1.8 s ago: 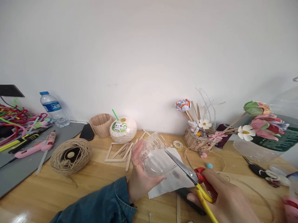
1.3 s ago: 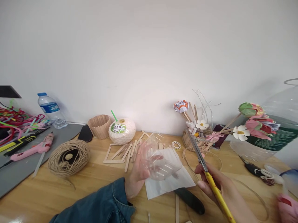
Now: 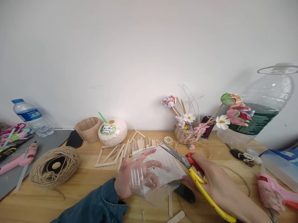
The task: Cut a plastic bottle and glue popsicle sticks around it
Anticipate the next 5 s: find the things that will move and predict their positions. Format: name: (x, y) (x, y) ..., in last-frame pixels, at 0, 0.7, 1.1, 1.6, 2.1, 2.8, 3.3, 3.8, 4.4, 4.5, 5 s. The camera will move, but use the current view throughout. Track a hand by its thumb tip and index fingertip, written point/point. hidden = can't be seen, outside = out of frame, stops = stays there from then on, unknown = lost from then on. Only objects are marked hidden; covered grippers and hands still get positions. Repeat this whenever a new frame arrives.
clear cut plastic bottle bottom: (153, 177) (154, 175) (149, 172) (145, 170) (150, 172) (153, 176) (153, 177) (152, 177) (152, 171) (153, 171) (156, 175)
scissors with red and yellow handles: (189, 165) (188, 166) (190, 167) (191, 165) (186, 167) (183, 168) (183, 169) (182, 174) (190, 163) (189, 163) (185, 164)
left hand: (129, 156)/(155, 151) (131, 155)/(158, 157) (132, 148)/(159, 160) (131, 144)/(155, 164) (135, 147)/(156, 165) (137, 150)/(158, 169) (138, 150)/(158, 168) (140, 152)/(157, 167) (134, 148)/(154, 159) (135, 149)/(153, 159) (138, 151)/(155, 163)
right hand: (187, 174)/(191, 171) (190, 173)/(194, 172) (189, 173)/(195, 174) (188, 168)/(200, 176) (185, 174)/(191, 171) (184, 174)/(190, 173) (183, 175)/(191, 177) (178, 183)/(187, 190) (188, 170)/(193, 170) (189, 170)/(193, 167) (186, 172)/(192, 166)

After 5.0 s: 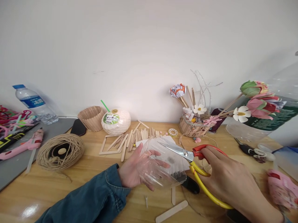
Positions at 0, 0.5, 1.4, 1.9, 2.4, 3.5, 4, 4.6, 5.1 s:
clear cut plastic bottle bottom: (161, 166) (160, 166) (161, 167) (161, 172) (157, 157) (160, 162) (159, 165) (156, 170) (155, 168)
left hand: (143, 142)/(161, 154) (143, 142)/(161, 155) (144, 142)/(161, 158) (145, 144)/(164, 161) (143, 160)/(152, 134) (146, 160)/(154, 142) (142, 155)/(158, 147) (144, 150)/(160, 154) (142, 150)/(159, 154)
right hand: (193, 165)/(199, 160) (194, 165)/(200, 162) (195, 166)/(204, 172) (196, 166)/(204, 173) (194, 162)/(206, 177) (192, 163)/(203, 167) (192, 164)/(202, 167) (194, 167)/(202, 165) (194, 165)/(203, 168)

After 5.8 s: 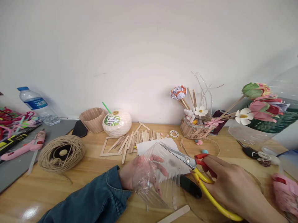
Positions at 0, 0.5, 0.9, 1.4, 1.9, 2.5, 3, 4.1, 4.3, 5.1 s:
clear cut plastic bottle bottom: (155, 177) (157, 181) (155, 180) (152, 146) (157, 155) (156, 157) (160, 162) (161, 173) (160, 173) (161, 166)
left hand: (143, 154)/(163, 162) (145, 157)/(167, 166) (145, 153)/(165, 168) (125, 143)/(149, 134) (142, 171)/(153, 143) (141, 176)/(153, 144) (139, 168)/(156, 147) (138, 163)/(160, 153) (137, 161)/(160, 153) (139, 157)/(163, 153)
right hand: (194, 170)/(204, 173) (192, 171)/(202, 172) (195, 169)/(204, 176) (192, 165)/(208, 178) (194, 166)/(203, 171) (196, 164)/(207, 174) (195, 167)/(204, 168) (195, 169)/(207, 178) (196, 167)/(209, 180) (190, 168)/(207, 180)

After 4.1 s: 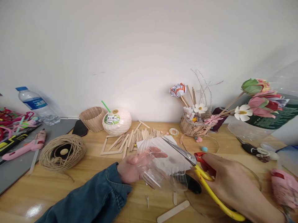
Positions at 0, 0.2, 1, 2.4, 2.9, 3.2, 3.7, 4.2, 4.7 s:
clear cut plastic bottle bottom: (161, 170) (160, 170) (161, 163) (163, 164) (160, 167) (151, 151) (144, 135) (140, 140) (133, 194)
scissors with red and yellow handles: (196, 162) (196, 162) (193, 160) (192, 160) (192, 159) (197, 149) (194, 149) (189, 153) (194, 157)
left hand: (138, 161)/(160, 151) (138, 159)/(160, 150) (139, 154)/(163, 151) (145, 175)/(152, 139) (137, 162)/(156, 143) (132, 138)/(156, 140) (129, 136)/(143, 129) (131, 173)/(125, 127) outside/(127, 166)
right hand: (195, 165)/(207, 174) (196, 164)/(209, 176) (190, 164)/(206, 176) (189, 164)/(201, 174) (189, 163)/(203, 173) (193, 154)/(199, 163) (198, 154)/(202, 156) (196, 155)/(197, 149) outside

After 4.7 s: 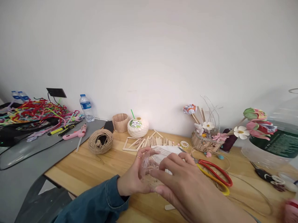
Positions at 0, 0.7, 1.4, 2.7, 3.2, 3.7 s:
clear cut plastic bottle bottom: (156, 164) (115, 137) (142, 129) (170, 150) stops
blue and white tissue pack: outside outside outside hidden (257, 171) (241, 175)
left hand: (156, 196)/(151, 151) (121, 147)/(108, 133) (137, 133)/(137, 125) (166, 145)/(166, 135) stops
right hand: (155, 183)/(154, 181) (152, 198)/(150, 210) (175, 155)/(174, 159) unknown

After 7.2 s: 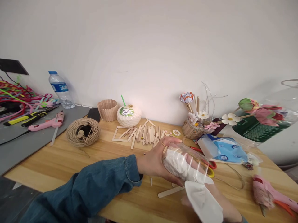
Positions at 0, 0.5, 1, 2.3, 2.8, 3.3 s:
clear cut plastic bottle bottom: (185, 165) (181, 160) (180, 163) (172, 157) (168, 153) (169, 155)
crumpled clean white tissue: (192, 180) (189, 160) (185, 165) (169, 163) (167, 156) (162, 158)
left hand: (183, 198)/(180, 144) (184, 195)/(178, 137) (181, 189)/(178, 140) (176, 142)/(175, 149) (172, 135)/(173, 145) (168, 131)/(173, 149)
right hand: (181, 200)/(172, 162) (191, 158)/(193, 140) (178, 173)/(173, 157) (162, 157)/(157, 152) (168, 154)/(169, 150) (163, 161)/(155, 142)

